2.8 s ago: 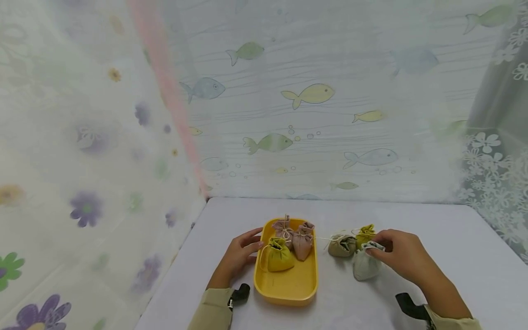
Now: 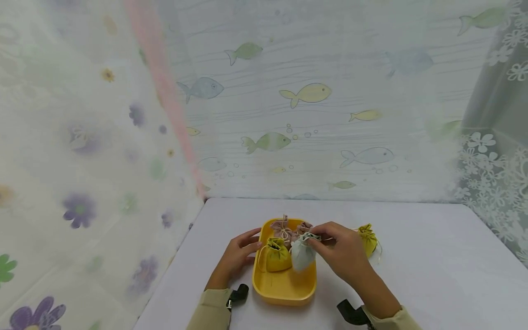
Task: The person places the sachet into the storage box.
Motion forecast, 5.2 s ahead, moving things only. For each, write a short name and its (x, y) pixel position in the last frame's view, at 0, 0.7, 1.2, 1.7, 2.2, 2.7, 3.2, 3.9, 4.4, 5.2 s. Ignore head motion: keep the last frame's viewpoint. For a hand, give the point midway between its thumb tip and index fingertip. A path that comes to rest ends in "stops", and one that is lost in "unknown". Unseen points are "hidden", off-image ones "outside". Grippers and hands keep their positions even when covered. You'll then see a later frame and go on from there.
pale blue-grey drawstring sachet: (303, 254) (301, 260) (301, 264) stops
right hand: (306, 237) (302, 244) (301, 248) (301, 248) (304, 246) (318, 234) (332, 232) (336, 244) (341, 242) (340, 234)

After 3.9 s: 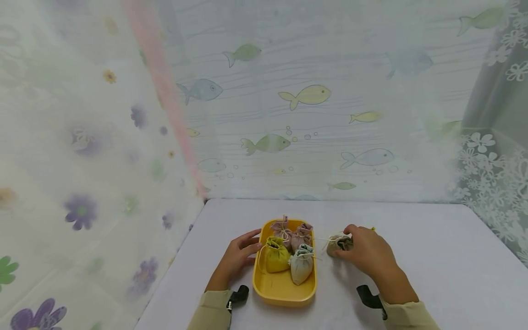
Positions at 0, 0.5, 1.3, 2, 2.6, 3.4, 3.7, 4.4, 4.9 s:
olive green drawstring sachet: (338, 246) (338, 246) (339, 247) (336, 242) (332, 244) (325, 246) (317, 251) (292, 266) (279, 274)
right hand: (336, 244) (341, 243) (340, 235) (337, 231) (333, 232) (325, 234) (316, 240) (292, 255) (280, 265)

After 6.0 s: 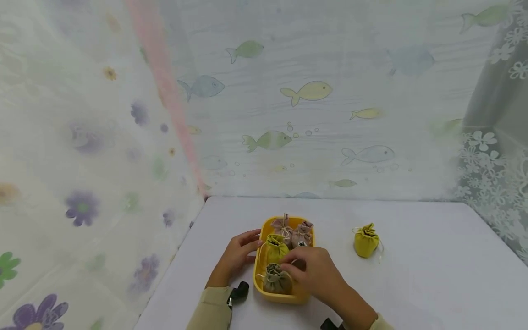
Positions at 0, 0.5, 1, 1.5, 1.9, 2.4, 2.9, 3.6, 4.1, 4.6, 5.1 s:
yellow drawstring sachet: (366, 241) (366, 241) (366, 241) (366, 241) (366, 241) (382, 255) (386, 257) (388, 260) (383, 263) (377, 270) (372, 277)
left hand: (260, 234) (262, 237) (262, 236) (263, 242) stops
right hand: (279, 265) (315, 235) (349, 221) (365, 225) (367, 233) (368, 237) (368, 235) (366, 233) (360, 235) (350, 239) (342, 244)

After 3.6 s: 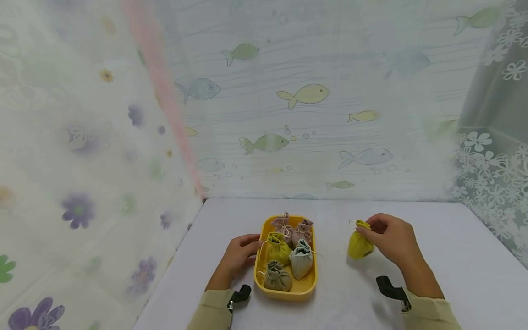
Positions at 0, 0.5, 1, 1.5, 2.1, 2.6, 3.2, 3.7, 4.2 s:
yellow drawstring sachet: (361, 241) (352, 242) (343, 244) (335, 249) (324, 257) (312, 266) (303, 272) (303, 273) (301, 277)
right hand: (358, 228) (351, 228) (340, 232) (332, 236) (319, 242) (306, 252) (297, 259) (299, 259) (296, 269)

